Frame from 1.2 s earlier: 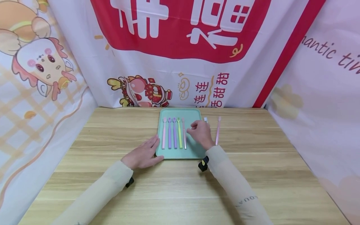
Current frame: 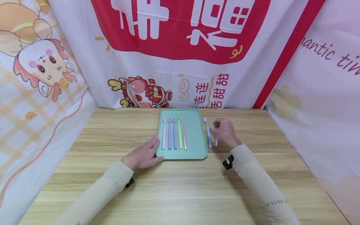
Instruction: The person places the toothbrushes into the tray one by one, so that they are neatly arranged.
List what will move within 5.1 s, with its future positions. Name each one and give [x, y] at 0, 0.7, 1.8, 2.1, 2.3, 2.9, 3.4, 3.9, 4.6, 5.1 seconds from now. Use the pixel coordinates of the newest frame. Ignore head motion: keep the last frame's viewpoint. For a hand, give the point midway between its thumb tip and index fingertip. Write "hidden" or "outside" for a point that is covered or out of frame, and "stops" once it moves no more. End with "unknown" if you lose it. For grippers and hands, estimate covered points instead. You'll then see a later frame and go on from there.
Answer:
pink toothbrush: [218, 132] [218, 132] [218, 131] [219, 131] [219, 131] [221, 130] [220, 130] [217, 130] [209, 130] [201, 130]
right hand: [208, 126] [214, 130] [213, 134] [214, 134] [214, 133] [217, 130] [217, 130] [213, 130] [205, 131] [198, 131]

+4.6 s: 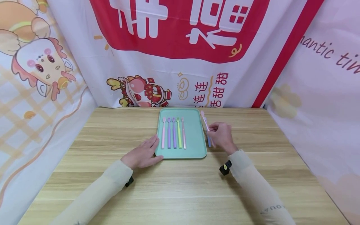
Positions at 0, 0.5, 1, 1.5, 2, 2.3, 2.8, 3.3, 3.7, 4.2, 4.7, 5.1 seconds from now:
pink toothbrush: [208, 129] [201, 129] [194, 130] [191, 131] [189, 132] stops
right hand: [205, 130] [197, 130] [191, 130] [189, 132] [187, 131] [186, 131] [186, 132] stops

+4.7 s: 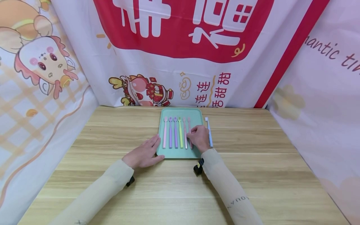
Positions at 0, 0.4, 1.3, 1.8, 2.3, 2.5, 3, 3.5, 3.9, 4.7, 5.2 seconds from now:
right hand: [187, 134] [187, 134] [194, 129] [202, 126] [206, 128] [206, 130] [205, 133] [206, 134] [208, 133] [211, 129] [206, 129]

